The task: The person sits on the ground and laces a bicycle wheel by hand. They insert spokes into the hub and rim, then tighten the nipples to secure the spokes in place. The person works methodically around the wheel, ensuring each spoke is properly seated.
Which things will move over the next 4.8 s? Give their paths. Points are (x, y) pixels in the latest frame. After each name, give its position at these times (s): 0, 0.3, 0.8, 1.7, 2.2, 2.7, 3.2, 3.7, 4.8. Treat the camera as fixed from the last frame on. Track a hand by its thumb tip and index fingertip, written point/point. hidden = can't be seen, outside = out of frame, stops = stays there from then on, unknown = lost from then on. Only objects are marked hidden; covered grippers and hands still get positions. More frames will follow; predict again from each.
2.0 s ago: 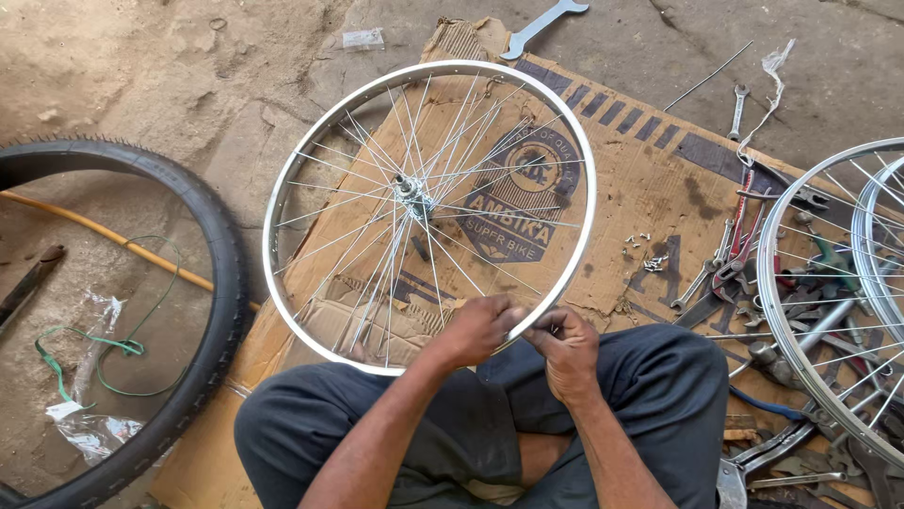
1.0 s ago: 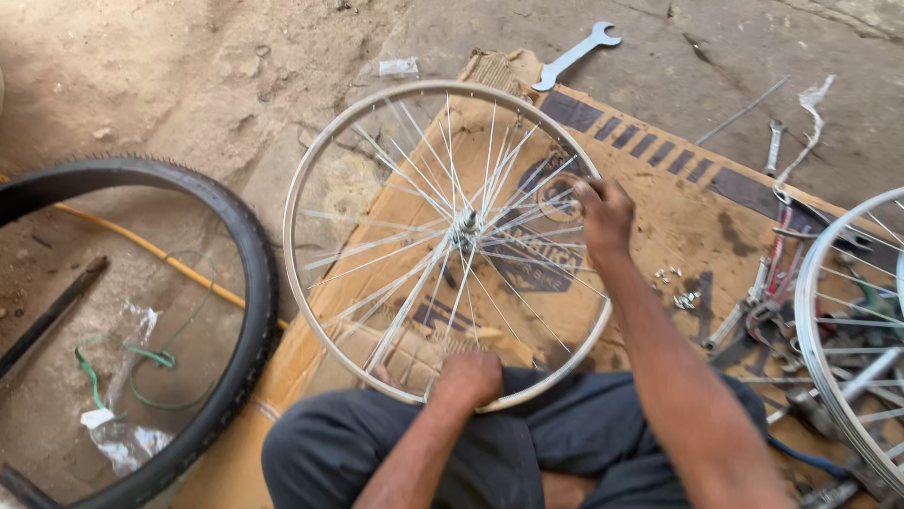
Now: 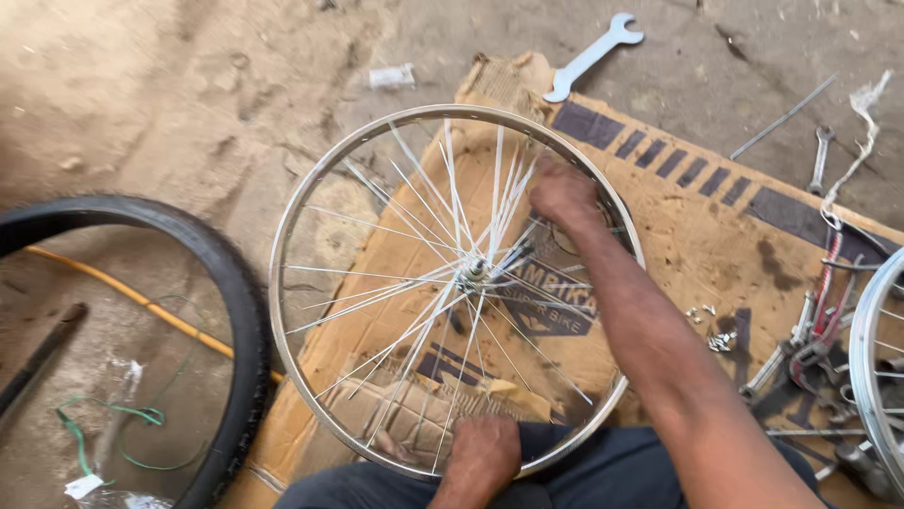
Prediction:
silver spoked bicycle wheel: (462, 286) (469, 287) (472, 282) (460, 295) (463, 281) (478, 284) (476, 300) (473, 301) (461, 287)
left hand: (506, 439)/(504, 442) (493, 436)/(491, 441) (485, 438)/(482, 442) (492, 446)/(488, 448) (493, 450)/(489, 452) (493, 440)/(489, 439) (537, 364)/(516, 349) (513, 267)/(505, 248) (498, 336)/(510, 340)
right hand: (546, 176)/(553, 152) (614, 145)/(616, 143) (585, 145)/(581, 162) (584, 185)/(584, 159) (589, 184)/(580, 150) (603, 168)/(594, 137) (716, 324)/(715, 313) (662, 303)/(664, 301) (638, 307)/(641, 307)

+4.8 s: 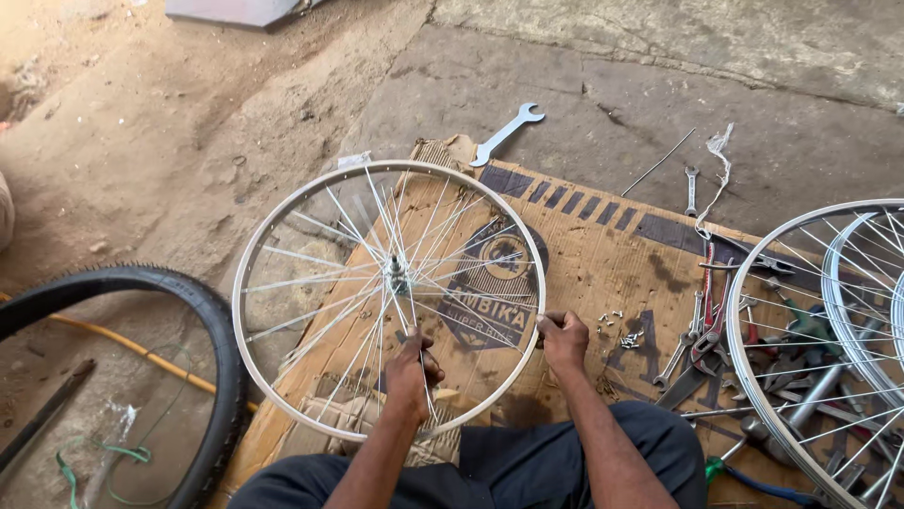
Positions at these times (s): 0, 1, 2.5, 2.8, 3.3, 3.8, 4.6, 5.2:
silver spoked bicycle wheel: (390, 297) (378, 271) (385, 280) (391, 281) (385, 282) (387, 282) (403, 286) (394, 288)
left hand: (422, 341)/(434, 347) (473, 359)/(469, 352) (479, 354)/(472, 351) (480, 358)/(466, 355) (488, 354)/(479, 371) (485, 357)/(481, 366) (499, 375)/(496, 379) (490, 388)/(491, 389)
right hand: (539, 321)/(543, 322) (493, 374)/(492, 370) (481, 378)/(491, 379) (484, 374)/(494, 373) (494, 380)/(496, 371) (492, 380)/(496, 369) (505, 398)/(503, 385) (559, 343)/(559, 340)

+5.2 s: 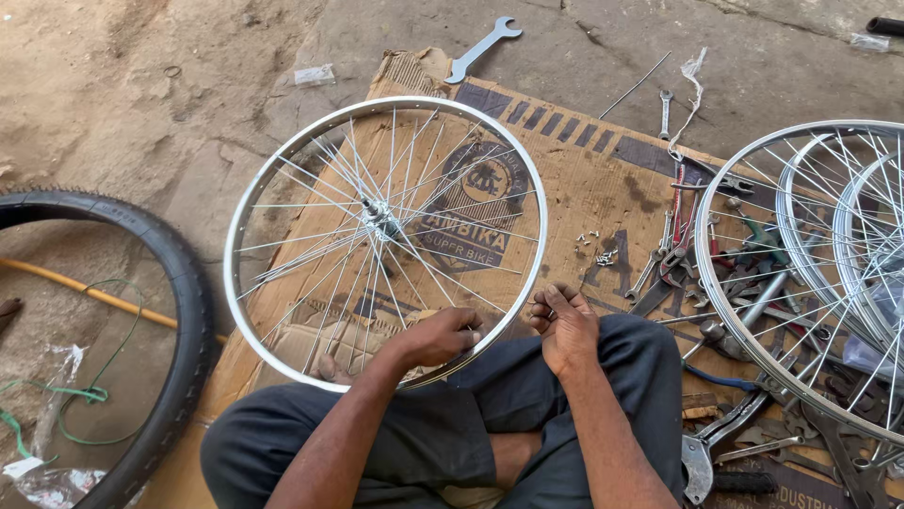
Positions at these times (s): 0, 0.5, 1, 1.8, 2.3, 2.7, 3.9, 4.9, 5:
left hand: (487, 337)/(486, 338) (486, 327)/(476, 334) (485, 341)/(477, 344) (481, 313)/(476, 310) (489, 316)/(483, 314) (490, 314)/(483, 310) (484, 325)/(478, 319) (500, 325)/(494, 327) (501, 330)/(498, 333)
right hand: (552, 289)/(552, 287) (535, 294)/(535, 291) (536, 297)/(539, 296) (524, 311)/(525, 309) (504, 339)/(508, 333) (498, 341)/(502, 337) (495, 342)/(504, 332) (508, 341)/(509, 337) (509, 340)/(510, 336)

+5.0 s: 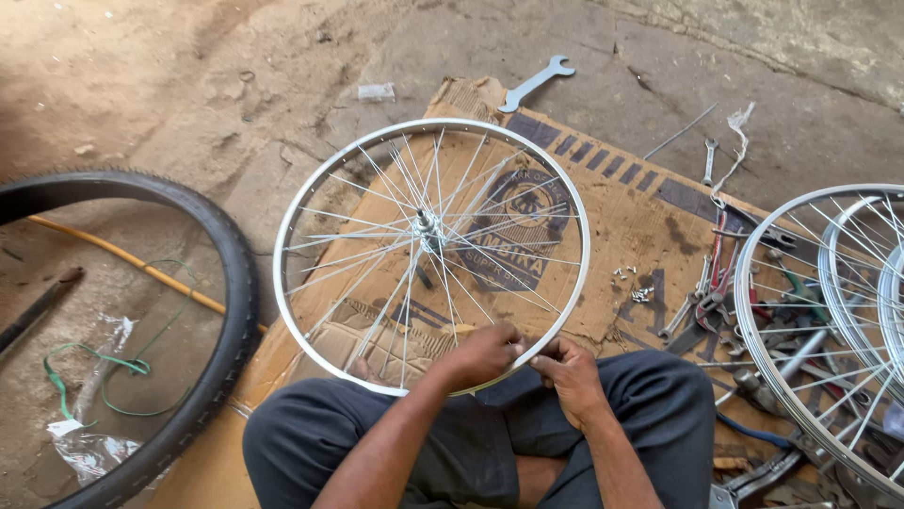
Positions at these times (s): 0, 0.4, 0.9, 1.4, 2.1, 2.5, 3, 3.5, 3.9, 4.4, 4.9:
silver spoked bicycle wheel: (431, 252) (441, 255) (442, 258) (438, 259) (438, 256) (437, 242) (439, 238) (453, 233) (537, 209) (488, 215) (487, 242)
left hand: (526, 349)/(522, 353) (530, 342)/(516, 347) (539, 350)/(532, 356) (537, 343)/(526, 351) (538, 357)/(522, 361) (519, 343)/(516, 339) (541, 403)/(539, 396) (475, 296)/(454, 271) (484, 279)/(456, 233) (524, 306)/(558, 264) (508, 268)/(511, 249)
right hand: (532, 361)/(534, 357) (540, 360)/(541, 358) (544, 358)/(542, 354) (570, 340)/(568, 326) (541, 327)/(537, 324) (473, 270)/(479, 242) (458, 242)/(459, 231) (474, 236)/(479, 228) (559, 211)/(567, 198) (578, 177)/(580, 183) (519, 173)/(522, 173)

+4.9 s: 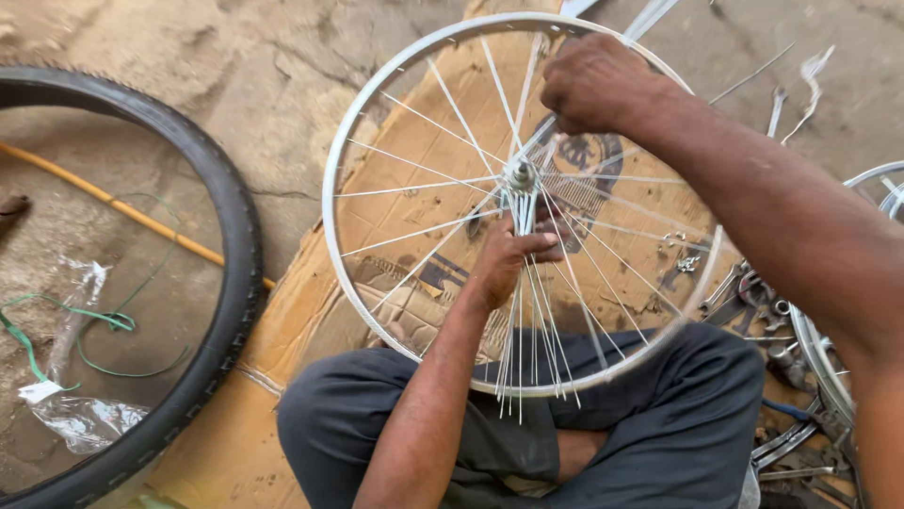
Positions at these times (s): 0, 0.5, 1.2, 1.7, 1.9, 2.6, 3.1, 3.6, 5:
silver spoked bicycle wheel: (521, 201) (467, 186) (439, 178) (438, 172) (437, 173) (435, 161) (434, 180) (437, 181) (437, 173)
left hand: (547, 239)/(550, 211) (534, 234)/(528, 223) (520, 221)/(503, 198) (498, 206)/(502, 194) (495, 205)/(501, 194) (569, 282)/(552, 257) (556, 301)/(550, 290) (564, 306)/(559, 284) (564, 301)/(561, 288)
right hand: (571, 111)/(575, 111) (547, 41)/(560, 3) (619, 201)/(604, 220) (608, 223)/(589, 245) (608, 217)/(590, 244) (605, 244)/(589, 258) (606, 245)/(594, 258) (614, 233)/(596, 246) (609, 206)/(597, 208)

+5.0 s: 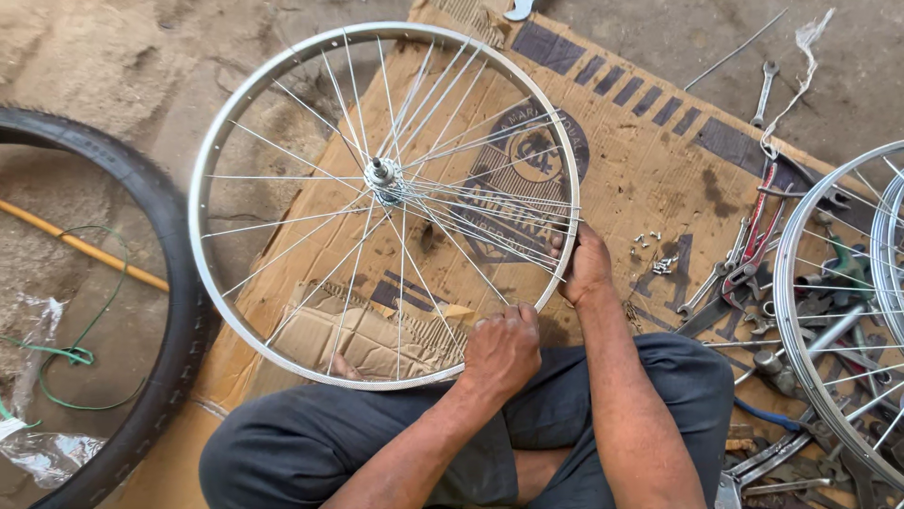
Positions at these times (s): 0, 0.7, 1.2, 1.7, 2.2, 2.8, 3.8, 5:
right hand: (572, 221)/(559, 224) (576, 257)/(552, 257) (582, 263)/(557, 269) (575, 266)/(559, 266) (556, 265)/(565, 266) (549, 281)/(557, 271) (555, 234)/(564, 218) (556, 245)/(570, 216)

